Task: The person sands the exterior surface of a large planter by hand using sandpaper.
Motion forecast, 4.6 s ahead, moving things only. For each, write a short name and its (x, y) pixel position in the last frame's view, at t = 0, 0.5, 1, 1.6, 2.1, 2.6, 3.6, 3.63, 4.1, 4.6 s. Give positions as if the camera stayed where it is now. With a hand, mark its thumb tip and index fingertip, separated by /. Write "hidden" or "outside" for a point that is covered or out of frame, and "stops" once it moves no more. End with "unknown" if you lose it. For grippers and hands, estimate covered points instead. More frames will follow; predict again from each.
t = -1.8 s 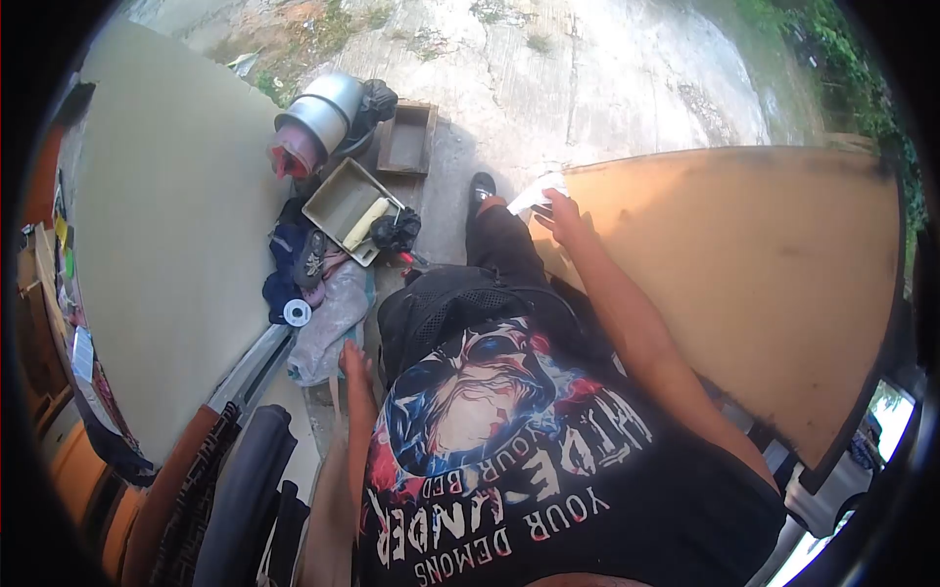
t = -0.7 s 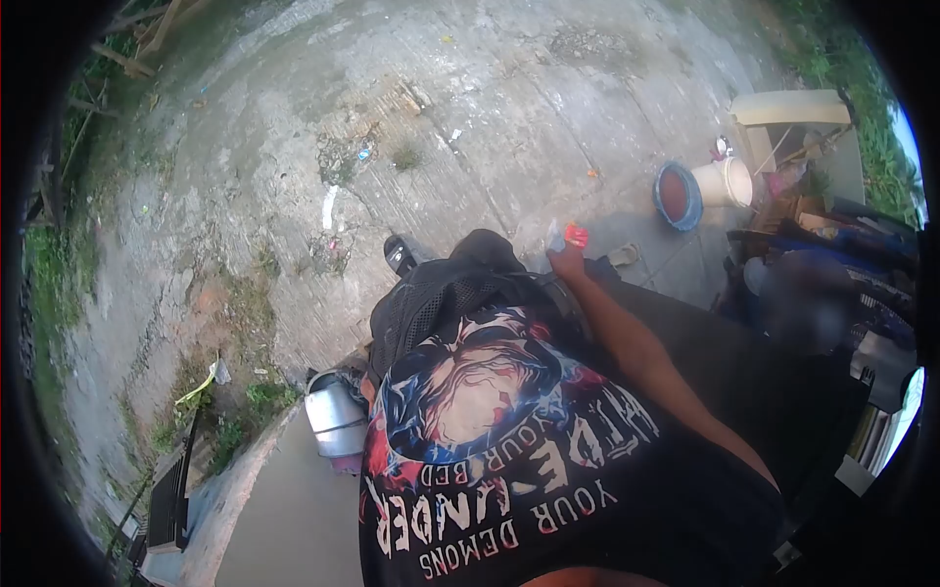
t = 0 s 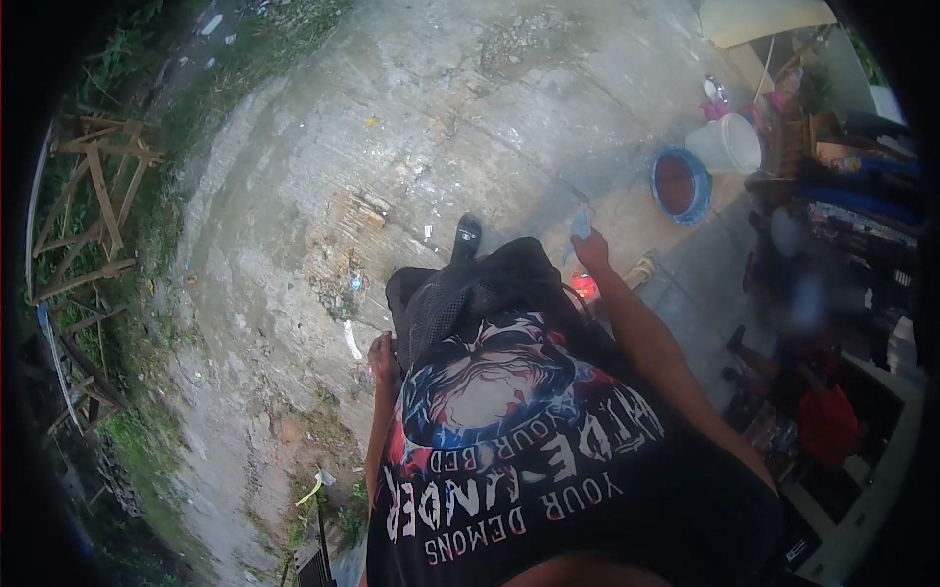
sheet of sandpaper: (580, 225) (622, 145) (690, 65) (728, 20) outside hidden hidden hidden hidden hidden
left hand: (381, 337)/(386, 338) (393, 123)/(391, 135) outside outside outside outside unknown
right hand: (571, 234)/(578, 229) (616, 148)/(621, 153) (645, 110)/(646, 122) (722, 16)/(725, 22) (707, 11)/(711, 20) unknown

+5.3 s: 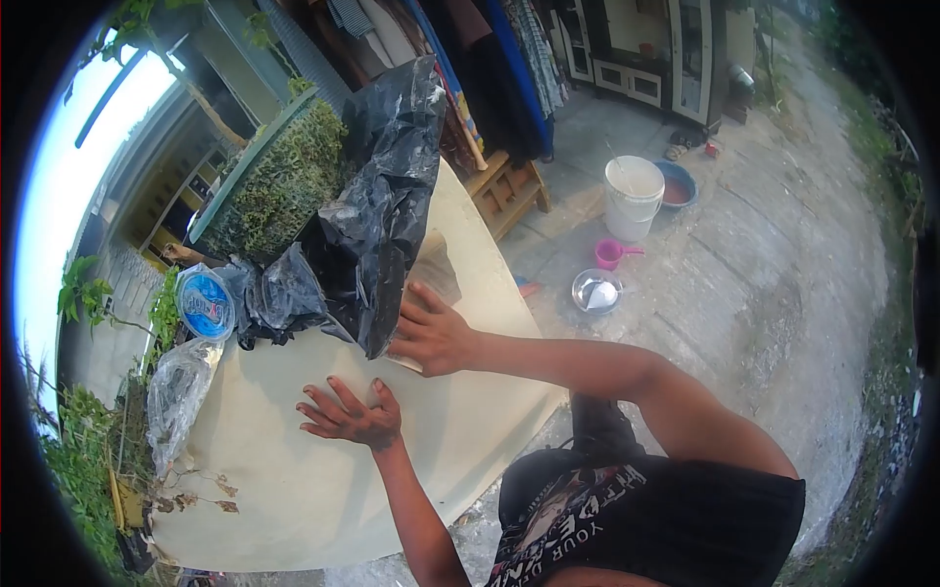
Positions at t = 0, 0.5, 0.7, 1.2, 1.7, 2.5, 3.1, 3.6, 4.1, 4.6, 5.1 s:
sheet of sandpaper: (426, 296) (442, 278) (453, 344) (426, 337) (420, 300) (447, 336) (442, 300) (460, 336) (421, 356) (406, 376) (395, 355)
left hand: (371, 380)/(327, 375) (363, 393)/(331, 378) (360, 395)/(332, 378) (359, 397)/(332, 379) (362, 399)/(334, 382) (369, 404)/(344, 389) (374, 417)/(347, 407) (376, 419)/(347, 411) (378, 424)/(350, 414) (369, 426)/(341, 418) (342, 406)/(311, 394)
right hand: (405, 350)/(371, 332) (408, 338)/(376, 311) (468, 371)/(425, 376) (441, 370)/(400, 372) (409, 354)/(369, 343) (462, 366)/(416, 370) (438, 335)/(394, 331) (471, 361)/(429, 369) (434, 378)/(393, 385) (433, 397)/(388, 411) (413, 378)/(369, 382)

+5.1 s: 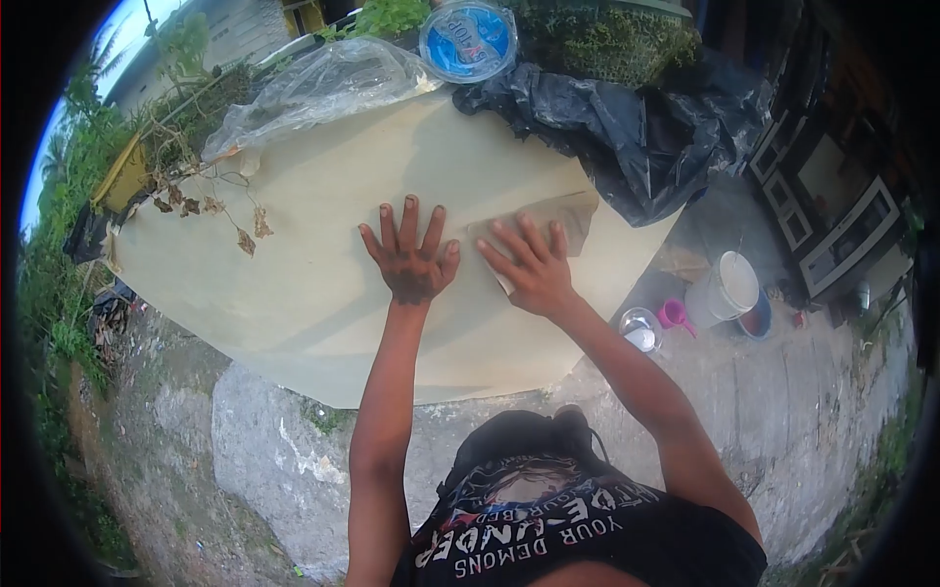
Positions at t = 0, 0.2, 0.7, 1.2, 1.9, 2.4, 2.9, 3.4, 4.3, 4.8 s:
sheet of sandpaper: (532, 238) (575, 249) (602, 248) (570, 247) (654, 227) (382, 220) (524, 202) (647, 245) (474, 222) (395, 239)
left hand: (450, 240)/(437, 205) (450, 241)/(438, 205) (454, 240)/(438, 204) (460, 261)/(436, 228) (436, 289)/(428, 261) (372, 287)/(355, 264) (374, 293)/(350, 270) (481, 273)/(461, 234) (330, 296)/(307, 273) (332, 299)/(308, 276)
right hand: (521, 269)/(495, 240) (559, 266)/(535, 239) (569, 270)/(558, 241) (552, 287)/(534, 262) (608, 223)/(643, 196) (362, 251)/(338, 216) (481, 242)/(467, 202) (607, 234)/(654, 226) (457, 245)/(442, 214) (407, 264)/(365, 242)

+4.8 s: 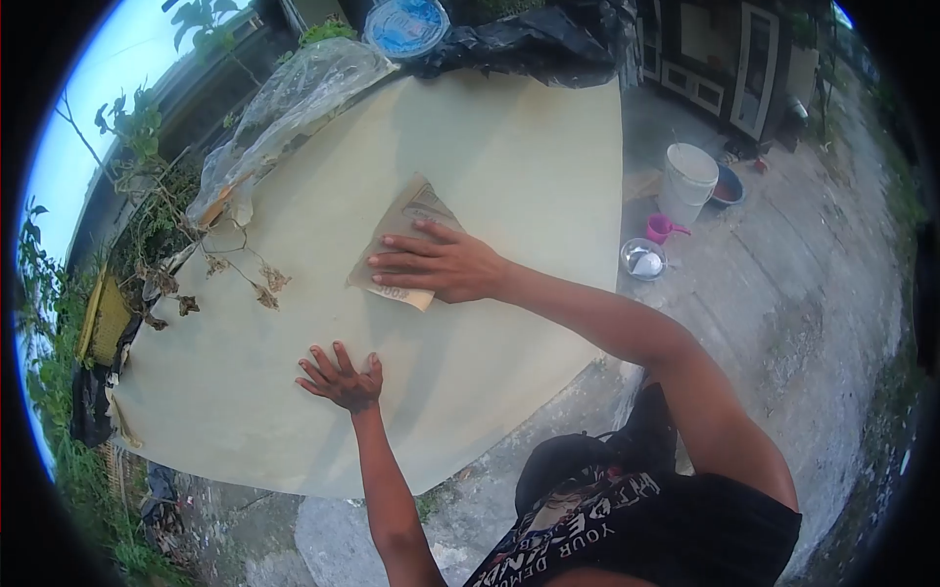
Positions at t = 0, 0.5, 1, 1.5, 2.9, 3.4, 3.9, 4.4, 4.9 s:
sheet of sandpaper: (407, 247) (622, 195) (414, 207) (545, 108) (504, 126) (590, 135) (572, 149) (464, 159) (563, 186)
right hand: (428, 268)/(380, 261) (610, 193)/(630, 185) (410, 253)/(377, 223) (520, 141)/(522, 104) (497, 171)/(471, 144) (567, 158)/(577, 127) (540, 180)/(539, 145) (465, 193)/(431, 172) (542, 203)/(566, 174)

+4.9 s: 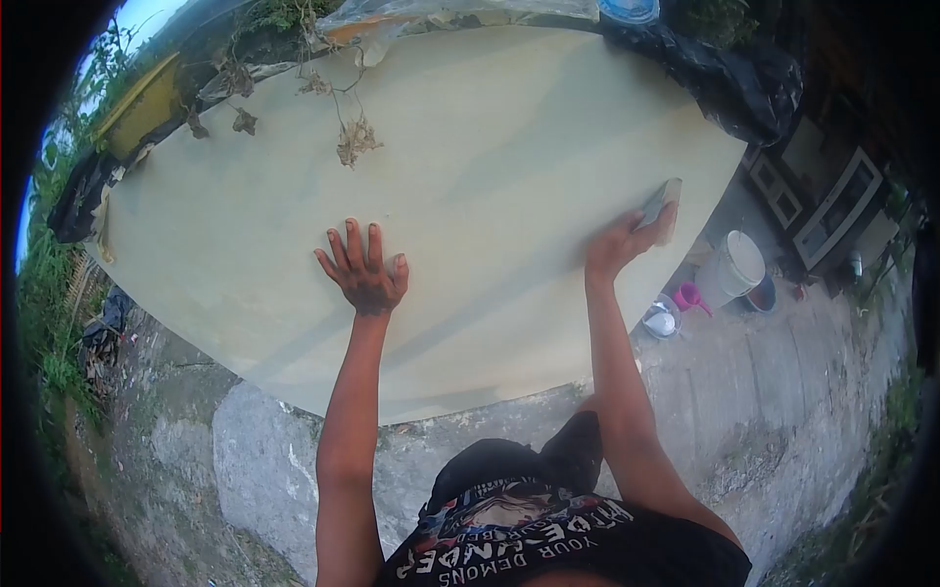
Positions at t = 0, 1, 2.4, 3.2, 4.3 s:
sheet of sandpaper: (661, 210) (647, 227) (558, 143) (580, 149) (673, 165)
left hand: (397, 254)/(371, 223) (403, 267)/(378, 241) (414, 201)/(382, 170) (396, 205)/(374, 181) (429, 226)/(383, 201)
right hand: (636, 214)/(668, 201) (618, 234)/(637, 208) (513, 187)/(511, 138) (525, 181)/(535, 140) (629, 191)/(646, 155)

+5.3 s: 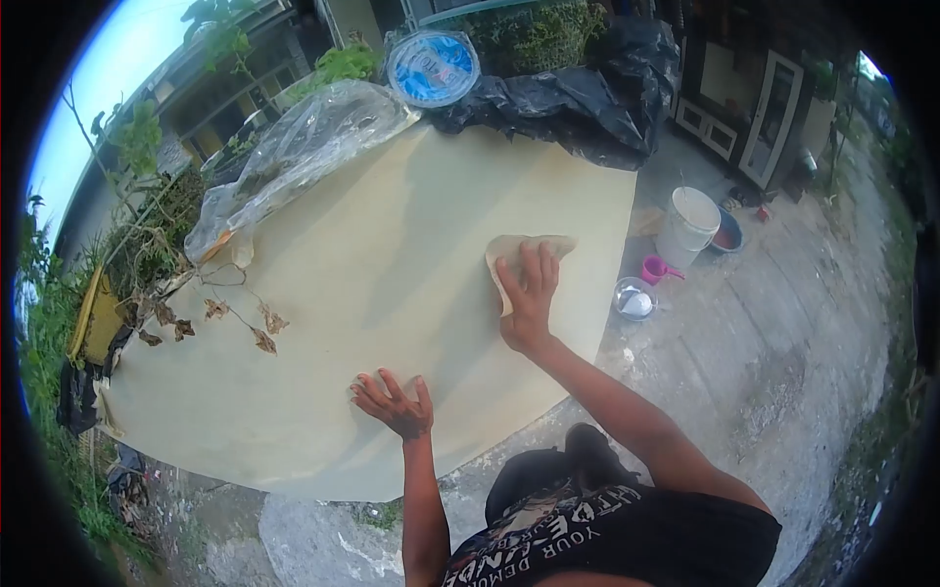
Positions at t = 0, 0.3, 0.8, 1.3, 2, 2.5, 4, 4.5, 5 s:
sheet of sandpaper: (526, 264) (449, 242) (508, 219) (594, 190) (455, 318) (434, 325) (600, 198) (366, 310) (497, 224)
left hand: (413, 380)/(376, 369) (369, 398)/(330, 388) (416, 342)/(378, 321) (437, 321)/(405, 297) (383, 367)/(344, 353) (375, 370)/(346, 354) (370, 373)/(337, 359) (308, 358)/(269, 341) (304, 366)/(265, 353)
right hand: (517, 293)/(501, 257) (439, 294)/(406, 255) (509, 255)/(484, 230) (552, 221)/(565, 178) (476, 322)/(436, 325) (458, 331)/(414, 338) (578, 220)/(608, 195) (372, 337)/(332, 321) (472, 269)/(456, 240)

